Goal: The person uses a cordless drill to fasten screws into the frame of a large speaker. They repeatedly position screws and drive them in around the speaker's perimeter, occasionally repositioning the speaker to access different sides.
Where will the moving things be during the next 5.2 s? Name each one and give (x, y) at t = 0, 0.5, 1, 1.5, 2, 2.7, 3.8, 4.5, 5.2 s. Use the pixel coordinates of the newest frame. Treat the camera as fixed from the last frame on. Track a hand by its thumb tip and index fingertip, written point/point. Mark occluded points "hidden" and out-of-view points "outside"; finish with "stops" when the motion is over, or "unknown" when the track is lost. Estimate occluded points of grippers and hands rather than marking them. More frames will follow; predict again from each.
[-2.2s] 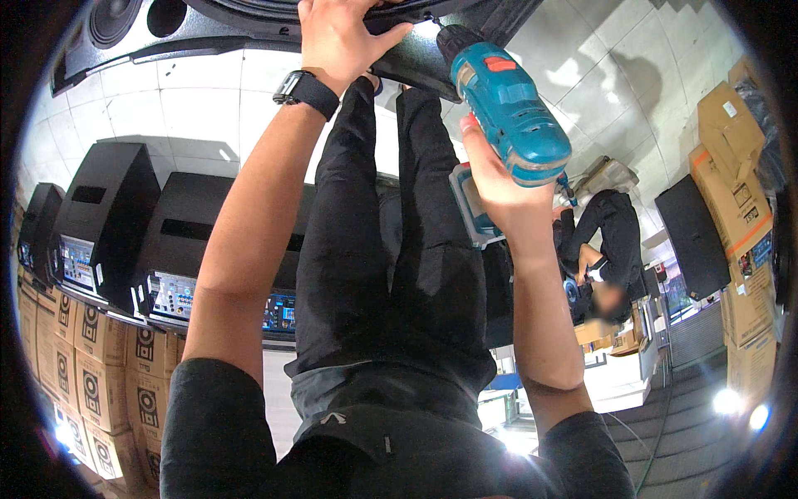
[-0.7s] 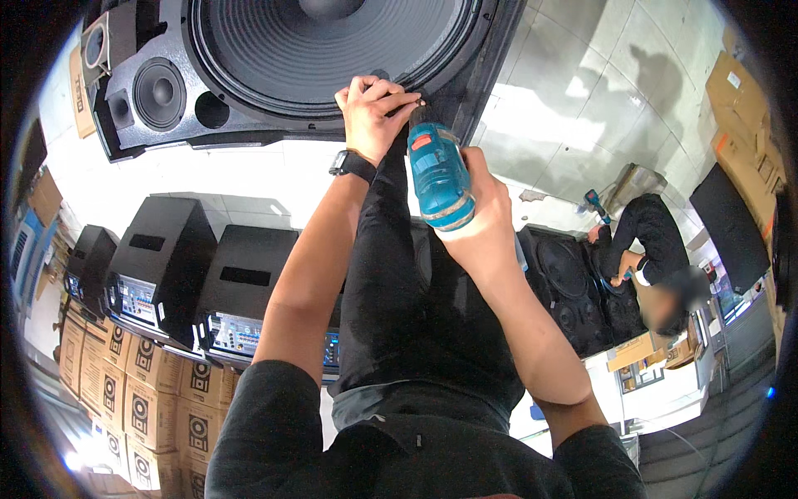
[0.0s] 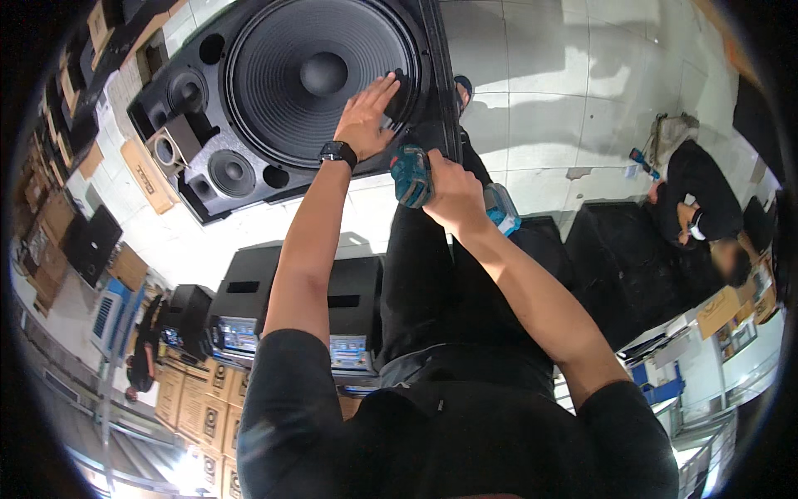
left hand: (389, 128)/(398, 84) (425, 141)/(416, 69) (422, 134)/(424, 70) (422, 131)/(423, 65) (417, 126)/(425, 68) (424, 135)/(422, 67) (417, 100)/(423, 65) (413, 107)/(423, 67) (414, 114)/(424, 67)
right hand: (424, 186)/(434, 169) (420, 184)/(431, 167) (405, 193)/(419, 167) (410, 192)/(421, 164) (409, 186)/(423, 157) (407, 188)/(419, 162) (416, 191)/(424, 158) (418, 187)/(425, 160) (425, 189)/(427, 153)

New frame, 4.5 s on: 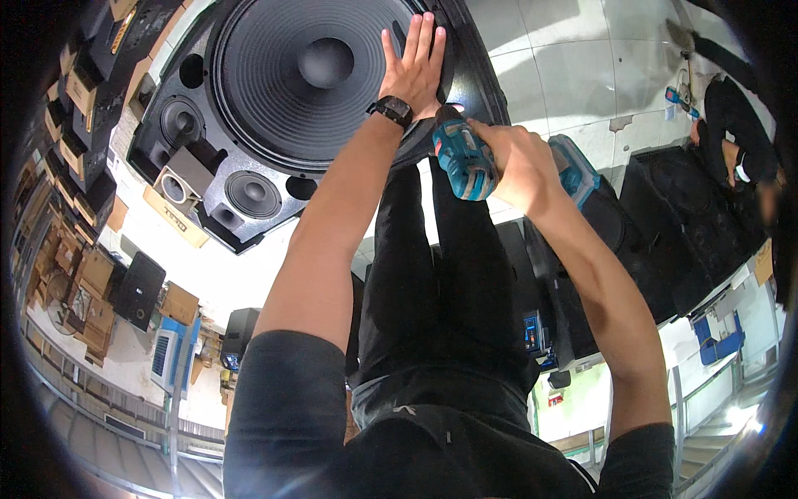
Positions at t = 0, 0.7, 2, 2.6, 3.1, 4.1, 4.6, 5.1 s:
teal cordless drill: (464, 157) (462, 159) (462, 156) (436, 152) (437, 152) (509, 147) (474, 299) (449, 298)
left hand: (437, 78)/(436, 30) (440, 87)/(437, 31) (419, 106)/(404, 69) (422, 35)/(413, 16) (415, 44)/(406, 19) (191, 173)/(190, 167) (201, 155)/(196, 152) (241, 194)/(248, 186)
right hand: (469, 167)/(469, 133) (477, 168)/(470, 125) (480, 157)/(468, 118) (451, 159)/(457, 127) (445, 160)/(453, 139) (484, 163)/(499, 150) (473, 326)/(485, 285) (437, 313)/(450, 279)

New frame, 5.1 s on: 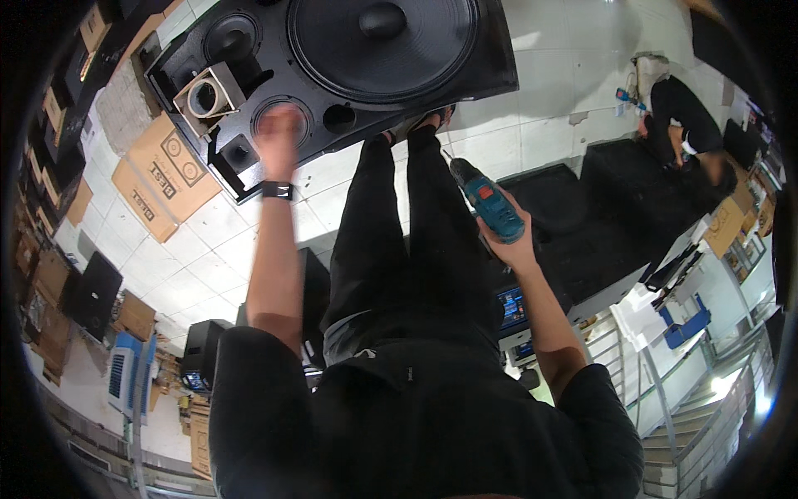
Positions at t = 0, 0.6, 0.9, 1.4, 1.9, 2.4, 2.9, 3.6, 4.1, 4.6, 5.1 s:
teal cordless drill: (490, 203) (484, 213) (480, 208) (464, 173) (430, 148) (431, 144) (431, 143) (424, 139) (420, 136) (425, 136) (435, 139)
small metal screw: hidden (431, 142) (428, 141) (416, 123) (414, 108) (416, 107) (417, 105) hidden hidden hidden hidden
left hand: (280, 113)/(285, 110) (419, 136)/(428, 135) (415, 138)/(424, 139) (408, 121)/(414, 126) (398, 106)/(404, 111) (401, 104)/(406, 110) (403, 103)/(410, 108) (400, 104)/(407, 108) (404, 106)/(410, 108) (401, 116)/(437, 90) (417, 109)/(444, 87)
right hand: (479, 220)/(490, 185) (472, 224)/(487, 183) (474, 221)/(485, 178) (464, 184)/(473, 148) (428, 160)/(443, 130) (428, 155)/(445, 123) (426, 156)/(445, 124) (427, 149)/(437, 121) (430, 150)/(430, 113) (426, 142)/(435, 113) (431, 147)/(438, 114)

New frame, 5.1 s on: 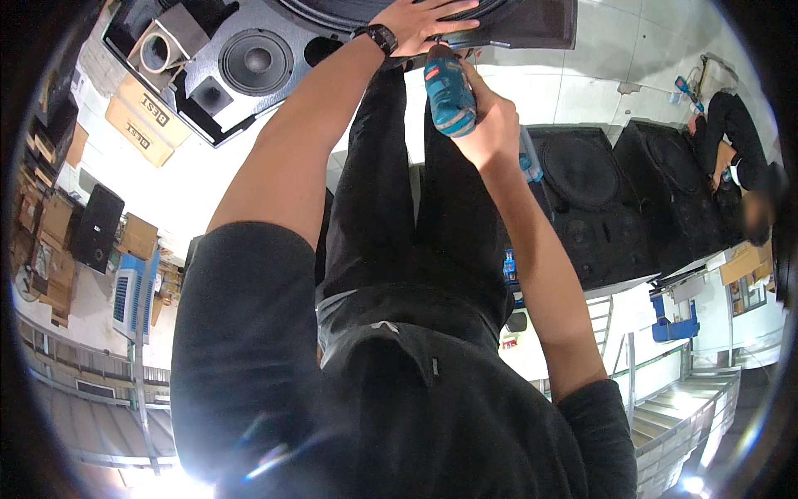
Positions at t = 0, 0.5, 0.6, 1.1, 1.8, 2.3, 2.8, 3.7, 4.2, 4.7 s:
teal cordless drill: (449, 92) (449, 91) (450, 91) (461, 98) (477, 129) (509, 158) (524, 164) (512, 166) (504, 169) (499, 169)
left hand: (436, 43)/(475, 22) (437, 39)/(477, 19) (438, 42)/(478, 20) (440, 46)/(475, 19) (431, 44)/(426, 36) (432, 41)/(418, 34) (413, 33)/(397, 32) (419, 37)/(402, 28) (420, 39)/(408, 35) (421, 36)/(409, 36)
right hand: (443, 102)/(459, 59) (441, 107)/(459, 63) (442, 106)/(458, 63) (449, 109)/(467, 64) (462, 139)/(491, 99) (497, 169)/(525, 128) (515, 177)/(541, 136) (505, 180)/(528, 136) (501, 184)/(519, 139) (495, 181)/(512, 137)

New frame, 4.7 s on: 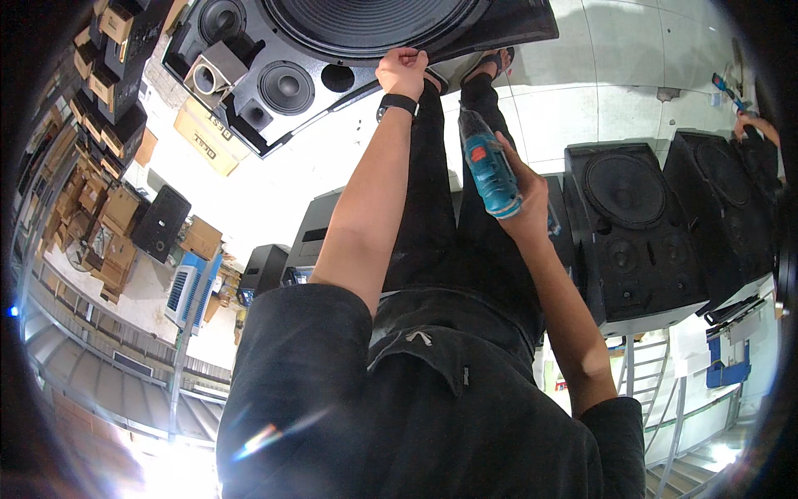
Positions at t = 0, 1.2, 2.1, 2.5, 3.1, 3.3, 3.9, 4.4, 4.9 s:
teal cordless drill: (489, 167) (491, 179) (447, 153) (444, 111) (444, 100) (442, 96) (430, 95) (436, 100) (437, 99)
small metal screw: (410, 57) (430, 88) (437, 79) (427, 57) (429, 55) hidden hidden hidden hidden
left hand: (423, 54)/(414, 56) (411, 73)/(430, 77) (426, 73)/(435, 78) (429, 51)/(439, 56) (430, 51)/(442, 55) (431, 52)/(442, 55) (421, 60)/(422, 42) (441, 62)/(467, 32) unknown
right hand: (487, 180)/(499, 134) (478, 189)/(492, 133) (442, 166)/(456, 112) (434, 127)/(451, 83) (433, 120)/(447, 75) (430, 115)/(445, 69) (427, 109)/(439, 67) (430, 109)/(440, 71) (435, 112)/(438, 69)

